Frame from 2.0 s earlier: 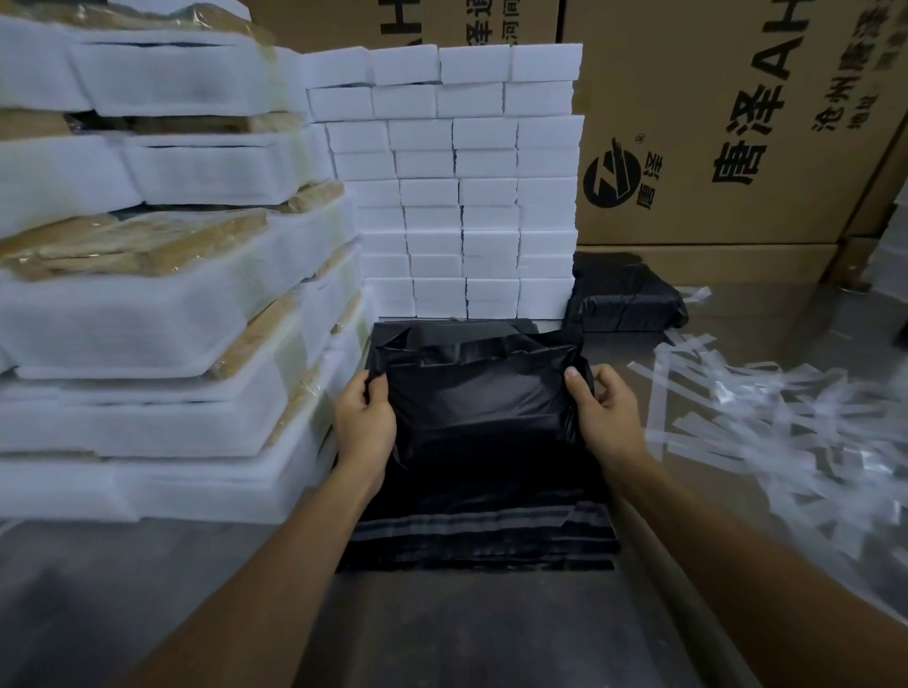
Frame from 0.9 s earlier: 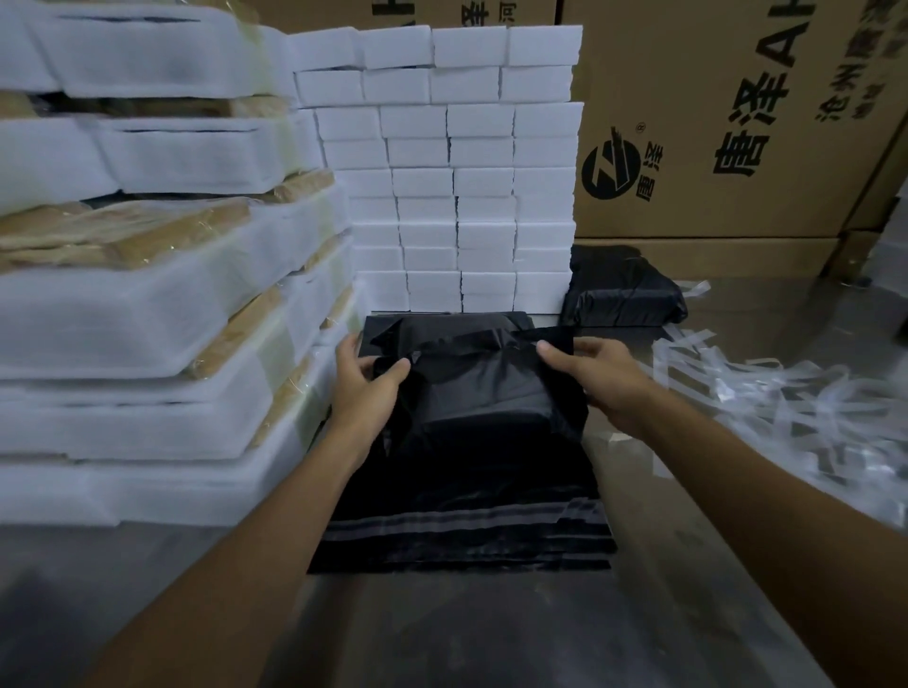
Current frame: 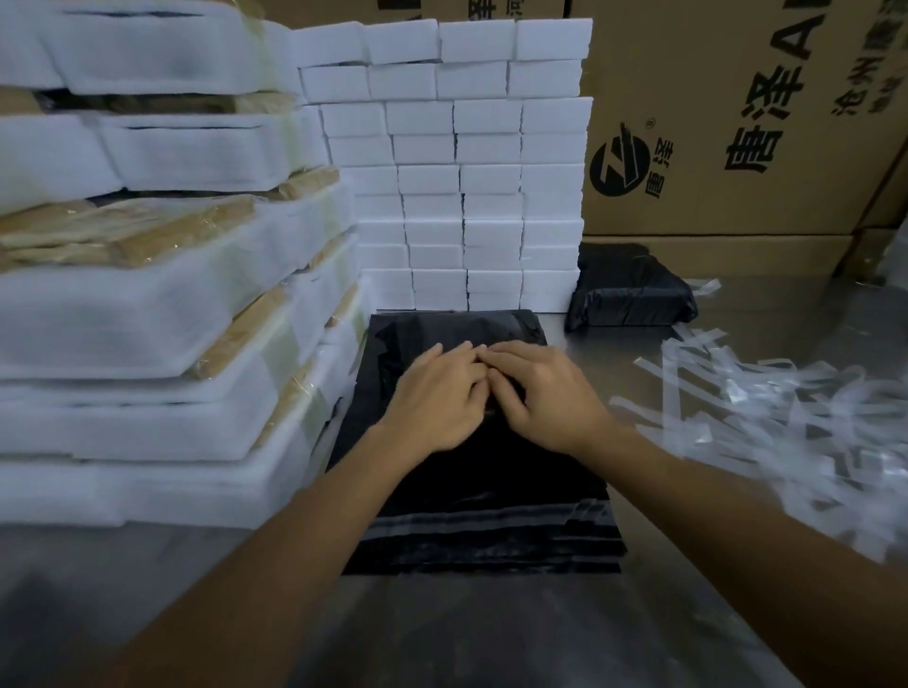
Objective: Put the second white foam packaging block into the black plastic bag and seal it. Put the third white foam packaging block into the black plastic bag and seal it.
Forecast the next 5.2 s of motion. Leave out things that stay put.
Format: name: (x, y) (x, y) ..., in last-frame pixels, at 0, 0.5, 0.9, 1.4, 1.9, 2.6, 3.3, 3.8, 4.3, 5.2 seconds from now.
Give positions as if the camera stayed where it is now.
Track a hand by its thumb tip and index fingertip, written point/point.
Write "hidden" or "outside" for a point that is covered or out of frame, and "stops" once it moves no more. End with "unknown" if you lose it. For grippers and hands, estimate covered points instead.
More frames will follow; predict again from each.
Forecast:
filled black plastic parcel: (475, 376) (475, 374) (472, 375) (478, 375) (478, 376) (481, 377) (606, 320) (662, 268) (643, 248) (639, 239)
left hand: (485, 374)/(494, 364) (481, 372)/(478, 343) (479, 367)/(429, 329) (470, 368)/(428, 372) (442, 346)/(425, 378) (462, 360)/(456, 368) (517, 357)/(491, 367) (484, 412)/(455, 388) (483, 411)/(456, 386) (463, 400)/(436, 404)
right hand: (495, 372)/(481, 357) (492, 373)/(494, 347) (507, 364)/(522, 334) (501, 361)/(516, 391) (509, 346)/(507, 374) (518, 367)/(519, 400) (621, 325)/(601, 332) (687, 254)/(658, 262) (713, 252)/(689, 281) (525, 417)/(540, 396)

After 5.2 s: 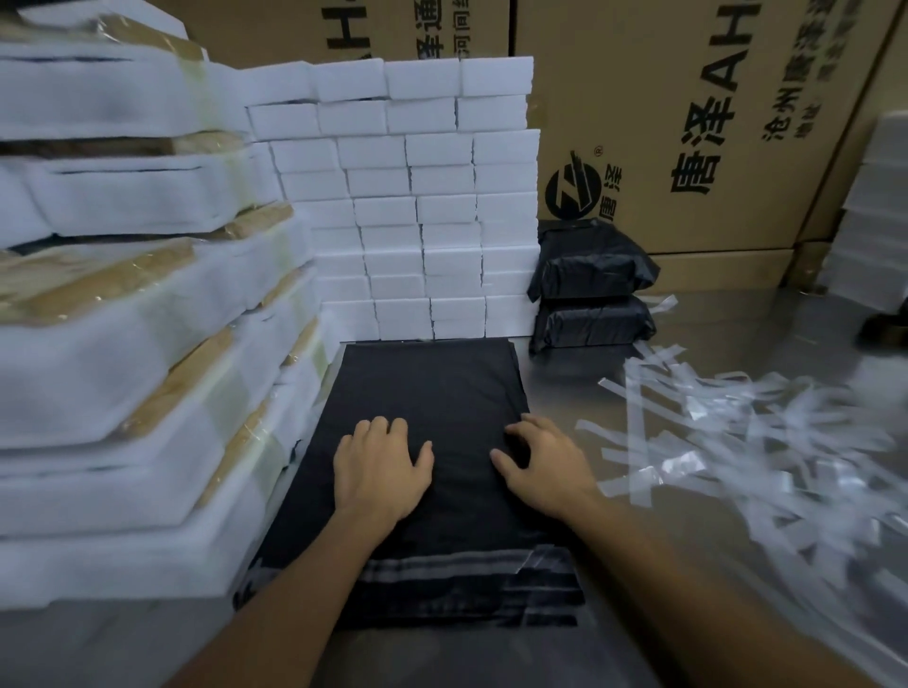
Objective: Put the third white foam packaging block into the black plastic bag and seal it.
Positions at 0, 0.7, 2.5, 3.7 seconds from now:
white foam block with wooden frame: (88, 338) (88, 338) (119, 322) (526, 423)
black plastic mailer bag: (430, 447) (430, 447) (430, 447) (397, 460)
left hand: (428, 435)/(401, 440) (398, 500)/(378, 464) (378, 491)/(371, 477) (430, 557)/(420, 522)
right hand: (492, 448)/(507, 424) (494, 479)/(505, 462) (120, 281)/(168, 317) (597, 434)/(540, 429)

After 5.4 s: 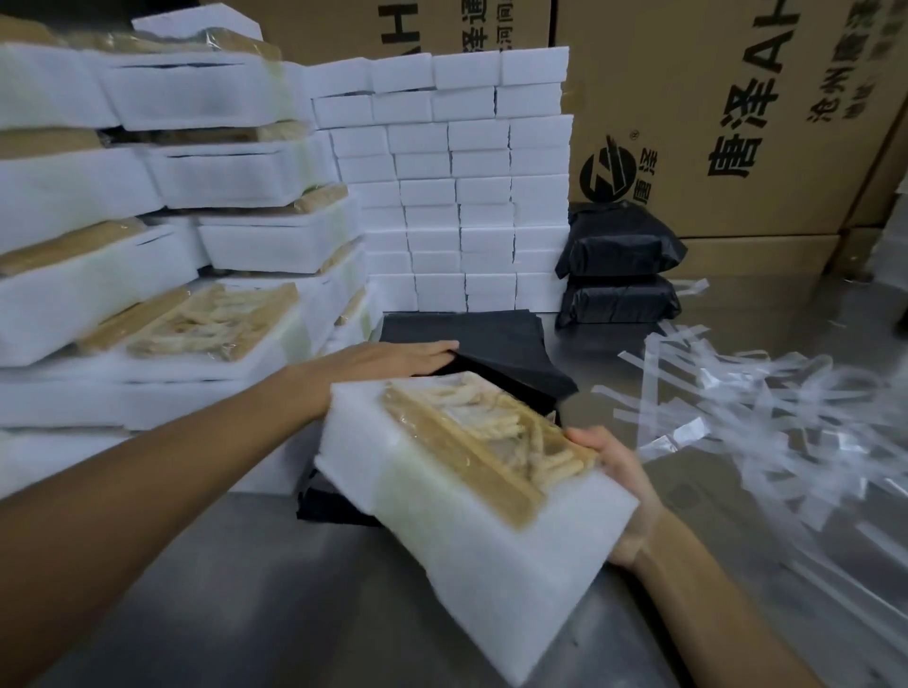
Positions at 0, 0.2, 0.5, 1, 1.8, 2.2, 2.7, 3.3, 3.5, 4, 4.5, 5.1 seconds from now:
white foam block with wooden frame: hidden (502, 463) (518, 457) (519, 456) (488, 460) (494, 460) (496, 466) (485, 461) (479, 452) (480, 441) (467, 450) (475, 432)
black plastic mailer bag: hidden (453, 349) (453, 349) (468, 348) (451, 358) (448, 359) (448, 366) (450, 363) (461, 359) (462, 353) (468, 363) (455, 354)

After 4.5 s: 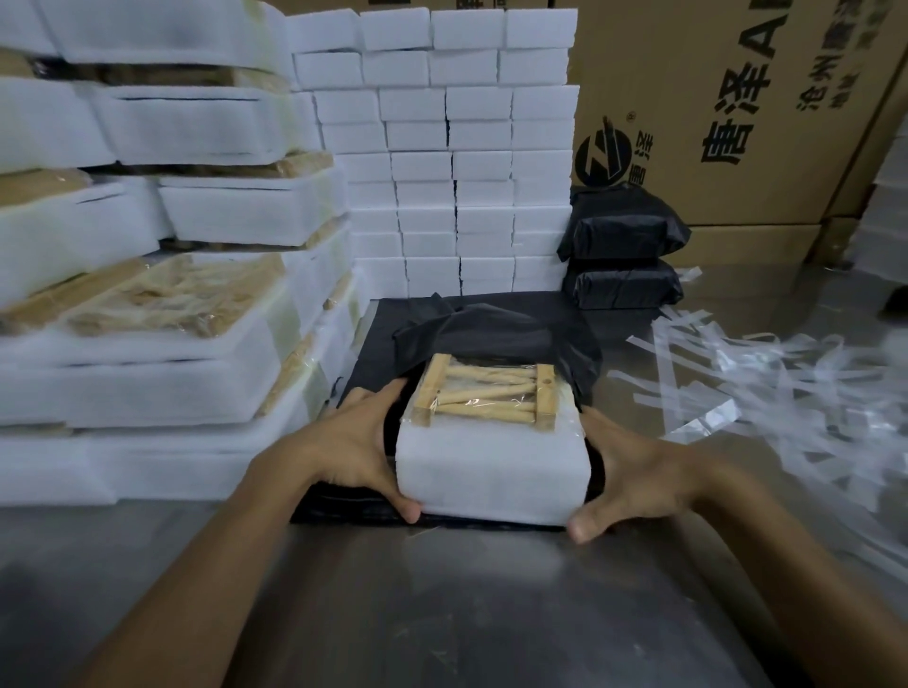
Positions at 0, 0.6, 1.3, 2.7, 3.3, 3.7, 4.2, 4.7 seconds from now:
white foam block with wooden frame: (491, 440) (498, 419) (495, 404) (513, 406) (492, 399) (514, 397) hidden hidden
black plastic mailer bag: (490, 340) (473, 332) (461, 325) (474, 336) (478, 356) (481, 359) (500, 355) (490, 363)
left hand: (418, 526)/(430, 384) (405, 454)/(413, 379) (381, 387)/(389, 392) (434, 423)/(442, 364) (443, 407)/(395, 415) (511, 413)/(496, 327) (480, 357)/(478, 304) (443, 398)/(411, 334)
right hand: (563, 541)/(525, 409) (552, 463)/(537, 417) (519, 459)/(528, 392) (533, 438)/(558, 393) (536, 400)/(587, 398) (569, 391)/(557, 379) (547, 400)/(552, 415) (550, 402)/(546, 414)

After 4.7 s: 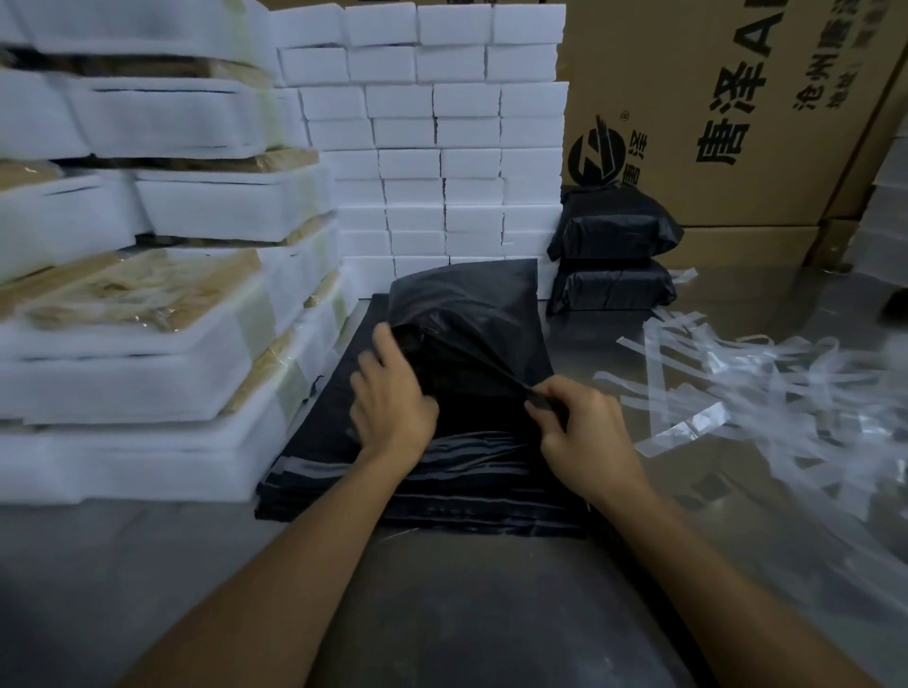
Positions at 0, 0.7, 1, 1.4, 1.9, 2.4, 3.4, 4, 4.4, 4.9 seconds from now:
black plastic mailer bag: (471, 362) (445, 374) (434, 370) (444, 374) (454, 382) (450, 400) (463, 389) (455, 407) (467, 404) (472, 396)
left hand: (424, 398)/(391, 332) (383, 419)/(377, 421) (392, 421)/(384, 428) (366, 417)/(376, 402) (366, 426)/(380, 386) (359, 382)/(337, 422) (377, 328)/(374, 343) (463, 303)/(457, 282) (439, 298)/(426, 304) (469, 382)/(407, 322)
right hand: (530, 402)/(526, 415) (434, 416)/(467, 327) (449, 397)/(479, 311) (532, 407)/(509, 347) (534, 432)/(519, 361) (530, 388)/(526, 422) (552, 353)/(540, 349) (448, 280)/(465, 256) (473, 295)/(465, 309) (502, 296)/(499, 325)

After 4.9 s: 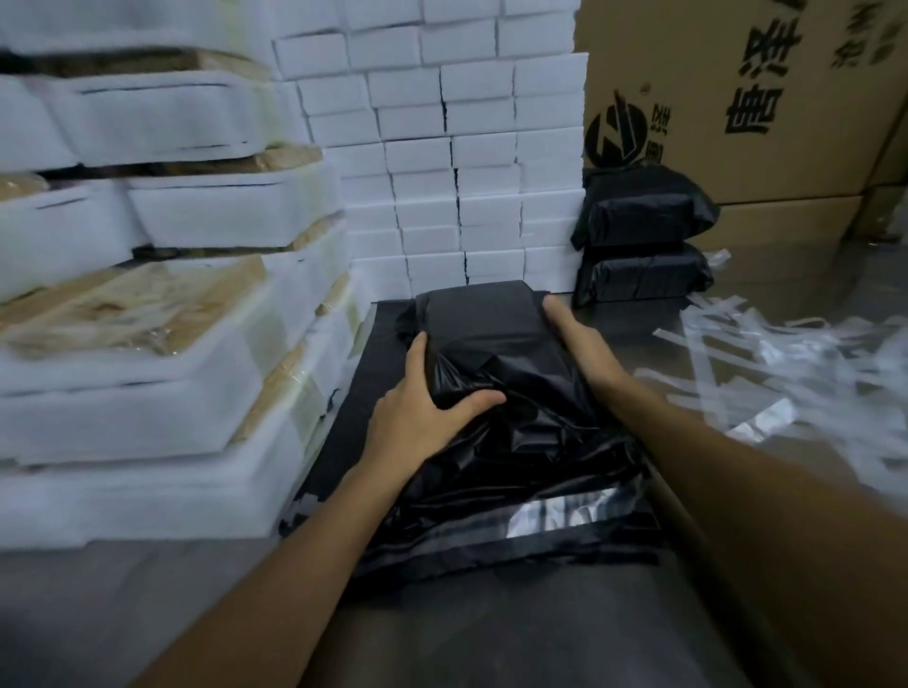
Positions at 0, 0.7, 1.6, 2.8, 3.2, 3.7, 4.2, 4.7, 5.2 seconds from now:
black plastic mailer bag: (504, 404) (494, 412) (489, 409) (489, 393) stops
left hand: (503, 392)/(427, 327) (427, 417)/(394, 401) (403, 435)/(407, 436) (416, 363)/(419, 386) (383, 361)/(398, 361) (353, 339)/(376, 354) (340, 343)/(347, 333) (322, 312)/(349, 355) (363, 376)/(356, 342)
right hand: (531, 293)/(526, 324) (595, 408)/(598, 412) (612, 476)/(563, 425) (609, 366)/(593, 376) (611, 349)/(587, 355) (660, 295)/(624, 339) (671, 300)/(692, 343) (637, 342)/(631, 352) (640, 370)/(623, 329)

